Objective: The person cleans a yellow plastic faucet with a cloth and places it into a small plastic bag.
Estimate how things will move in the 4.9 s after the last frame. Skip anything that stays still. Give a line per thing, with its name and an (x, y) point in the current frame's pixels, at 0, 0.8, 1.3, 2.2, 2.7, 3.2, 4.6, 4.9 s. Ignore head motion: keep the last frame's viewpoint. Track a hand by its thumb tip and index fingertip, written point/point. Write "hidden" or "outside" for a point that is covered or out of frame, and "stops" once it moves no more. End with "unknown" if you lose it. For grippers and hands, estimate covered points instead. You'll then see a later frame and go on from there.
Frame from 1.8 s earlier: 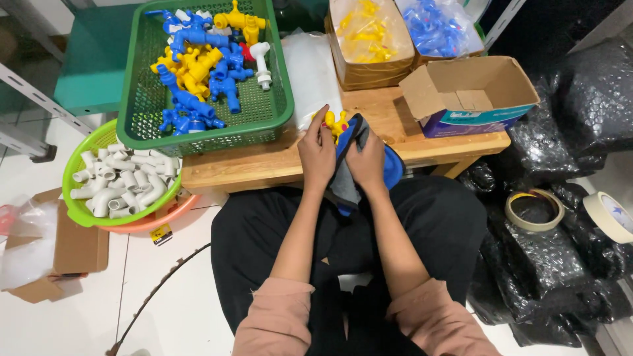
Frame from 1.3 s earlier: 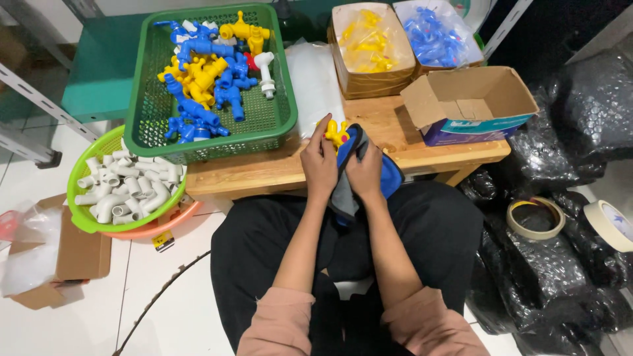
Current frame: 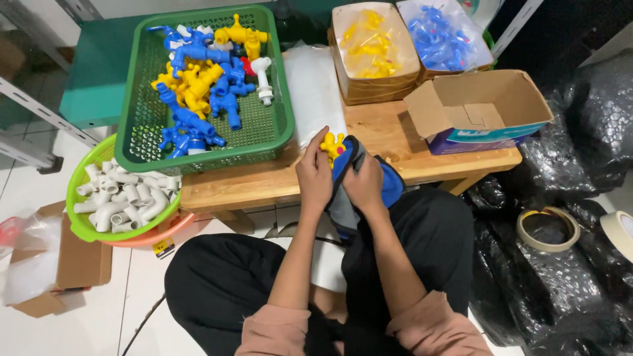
yellow plastic faucet: (332, 148) (335, 152) (337, 152) (344, 151) (345, 152) (340, 151) (330, 156) (339, 163)
blue and gray cloth: (351, 188) (353, 185) (355, 183) (362, 181) (370, 182) (367, 183) (377, 188) (379, 188)
left hand: (321, 152)/(326, 127) (321, 153)/(331, 128) (322, 152)/(334, 125) (338, 156)/(342, 153) (341, 156)/(345, 144) (342, 155)/(344, 140) (314, 144)/(327, 137) (328, 139)/(339, 142)
right hand: (349, 158)/(346, 162) (354, 165)/(344, 165) (356, 161)/(345, 163) (356, 165)/(356, 155) (367, 169)/(365, 154) (364, 167)/(364, 155) (385, 193)/(385, 176) (372, 180)/(372, 161)

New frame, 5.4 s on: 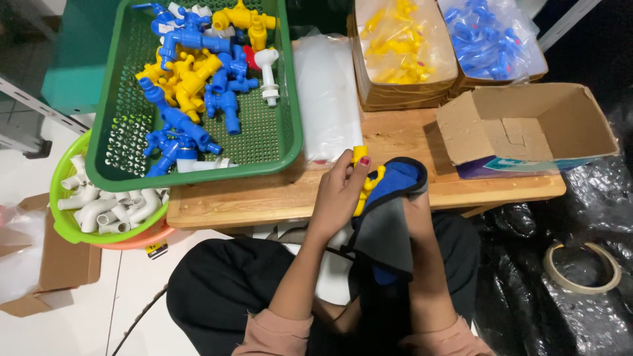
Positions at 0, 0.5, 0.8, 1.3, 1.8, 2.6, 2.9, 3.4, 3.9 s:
yellow plastic faucet: (367, 182) (361, 182) (361, 185) (365, 196) (367, 196) (374, 168) (372, 177) (357, 185) (362, 202)
blue and gray cloth: (388, 212) (381, 213) (381, 218) (385, 218) (389, 219) (394, 218) (395, 207) (412, 173) (406, 171)
left hand: (364, 159)/(363, 174) (350, 154)/(352, 157) (342, 155)/(355, 165) (364, 167)/(367, 187) (370, 170)/(372, 190) (374, 169)/(367, 180) (367, 161)/(369, 171) (356, 164)/(367, 172) (355, 188)/(369, 169)
right hand: (383, 195)/(386, 169) (385, 188)/(383, 170) (379, 198)/(377, 176) (390, 197)/(387, 184) (388, 198)/(387, 184) (388, 184)/(388, 184) (416, 177)/(415, 160) (420, 160)/(446, 135) (397, 158)/(407, 125)

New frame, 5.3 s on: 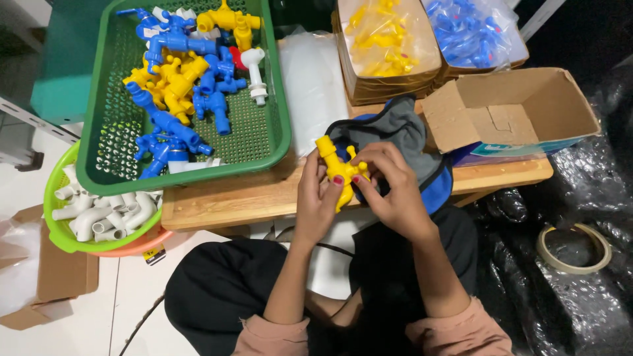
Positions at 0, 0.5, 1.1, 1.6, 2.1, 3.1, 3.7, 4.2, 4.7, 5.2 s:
yellow plastic faucet: (341, 173) (332, 176) (319, 176) (316, 168) stops
small clear plastic bag: hidden hidden hidden hidden hidden (317, 93) (369, 93) (379, 137) (381, 172) (332, 231)
left hand: (341, 175)/(330, 145) (471, 299)/(476, 292) (454, 306)/(437, 307) (453, 310)/(436, 308) (454, 308)/(441, 308) (365, 135)/(335, 113) (343, 130)/(331, 96) (355, 155)/(367, 149) (336, 180)/(344, 171) (331, 195)/(342, 193)
right hand: (355, 174)/(354, 160) (347, 172)/(342, 163) (334, 182)/(333, 158) (340, 178)/(342, 148) (347, 169)/(346, 146) (330, 147)/(326, 122) (382, 112)/(396, 75) (414, 180)/(431, 112) (423, 176)/(435, 171) (372, 181)/(387, 164)

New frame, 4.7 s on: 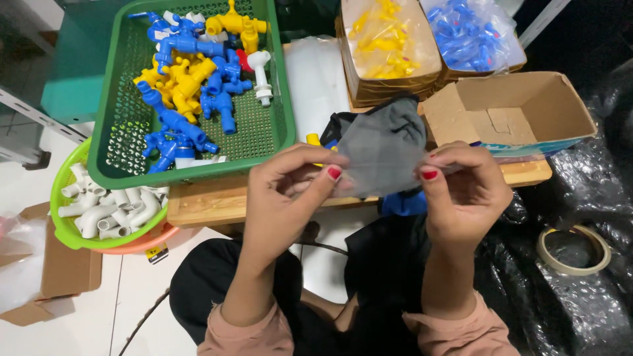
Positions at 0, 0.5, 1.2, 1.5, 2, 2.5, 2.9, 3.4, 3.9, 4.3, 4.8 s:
yellow plastic faucet: (315, 144) (315, 144) (315, 144) (315, 144) (315, 144) (315, 144) (315, 144) (315, 144) (328, 156) (361, 140) (331, 185)
small clear plastic bag: (381, 163) (333, 219) (330, 229) (322, 224) (315, 248) (315, 262) (312, 250) (305, 230) (314, 232) (325, 244) (328, 255)
left hand: (337, 171)/(345, 162) (332, 184)/(342, 182) (323, 194)/(325, 185) (317, 198)/(320, 180) (325, 230)/(337, 211) (318, 231)/(325, 219) (313, 219)/(326, 205) (280, 193)/(287, 199) (291, 203)/(298, 207) (320, 216)/(323, 220) (325, 209)/(329, 210)
right hand: (420, 168)/(433, 164) (372, 172)/(386, 155) (376, 170)/(369, 174) (345, 213)/(351, 218) (349, 242)/(339, 249) (336, 246)/(341, 253) (337, 225)/(344, 234) (364, 151)/(358, 141) (348, 168)/(349, 142) (384, 143)/(387, 122) (363, 187)/(349, 174)

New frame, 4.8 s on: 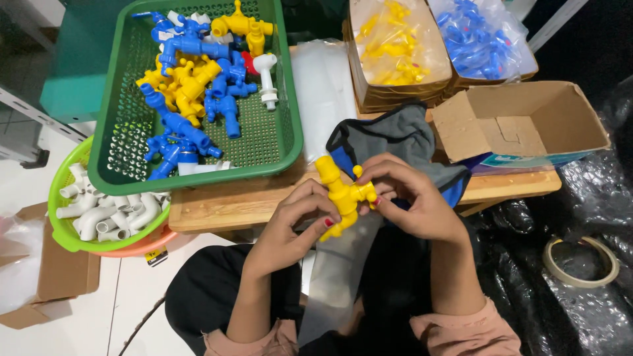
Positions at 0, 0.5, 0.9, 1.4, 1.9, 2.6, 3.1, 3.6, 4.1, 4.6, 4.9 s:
yellow plastic faucet: (343, 197) (342, 204) (345, 216) (343, 236) (339, 244) (342, 225) (351, 203) (349, 188) (354, 201) (357, 208) (356, 228)
small clear plastic bag: (336, 267) (335, 266) (329, 266) (328, 274) (327, 281) (343, 245) (353, 218) (350, 210) (354, 216) (356, 224) (352, 241)
left hand: (333, 219)/(338, 220) (337, 229)/(339, 227) (338, 228)/(340, 232) (340, 234)/(343, 239) (315, 238)/(322, 243) (323, 220)/(326, 223) (339, 210)/(338, 213) (335, 192)/(339, 194) (347, 203)/(346, 204) (352, 207)/(350, 210) (350, 205)/(352, 208)
right hand: (373, 196)/(359, 184) (376, 207)/(368, 191) (372, 235)/(371, 214) (377, 244)/(357, 232) (378, 253)/(368, 221) (381, 233)/(373, 229) (380, 226)/(378, 226) (376, 198)/(374, 200) (382, 209)/(382, 209) (383, 208)/(385, 213) (386, 209)/(389, 214)

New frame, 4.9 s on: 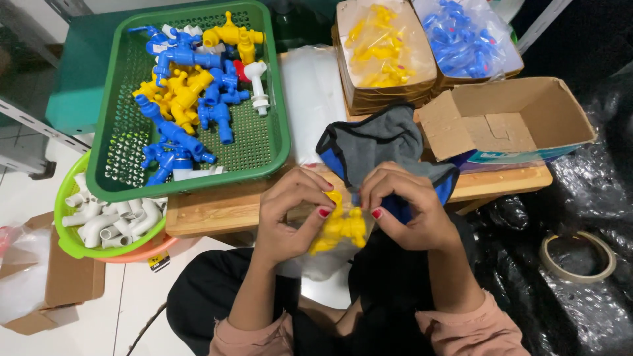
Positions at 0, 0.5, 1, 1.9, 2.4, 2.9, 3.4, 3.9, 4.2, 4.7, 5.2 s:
yellow plastic faucet: (337, 226) (342, 242) (352, 241) (343, 199) (333, 226) (320, 232) (313, 249) (334, 197) (335, 190) (339, 189) (327, 192)
small clear plastic bag: (334, 239) (340, 241) (351, 233) (354, 178) (359, 213) (345, 212) (341, 233) (354, 184) (346, 172) (352, 172) (333, 177)
left hand: (330, 204)/(334, 208) (333, 233)/(336, 237) (336, 220)/(338, 222) (336, 188)/(339, 175) (337, 202)/(350, 184) (325, 201)/(342, 184) (324, 218)/(344, 215) (325, 189)/(328, 181) (321, 173)/(333, 162) (323, 164)/(327, 160) (300, 174)/(306, 166)
right hand: (366, 208)/(371, 212) (367, 224)/(367, 224) (385, 232)/(379, 233) (389, 202)/(418, 107) (389, 194)/(370, 192) (395, 187)/(383, 187) (388, 219)/(373, 227) (369, 230)/(374, 141) (373, 159)/(367, 156) (410, 152)/(379, 157) (342, 178)/(355, 164)

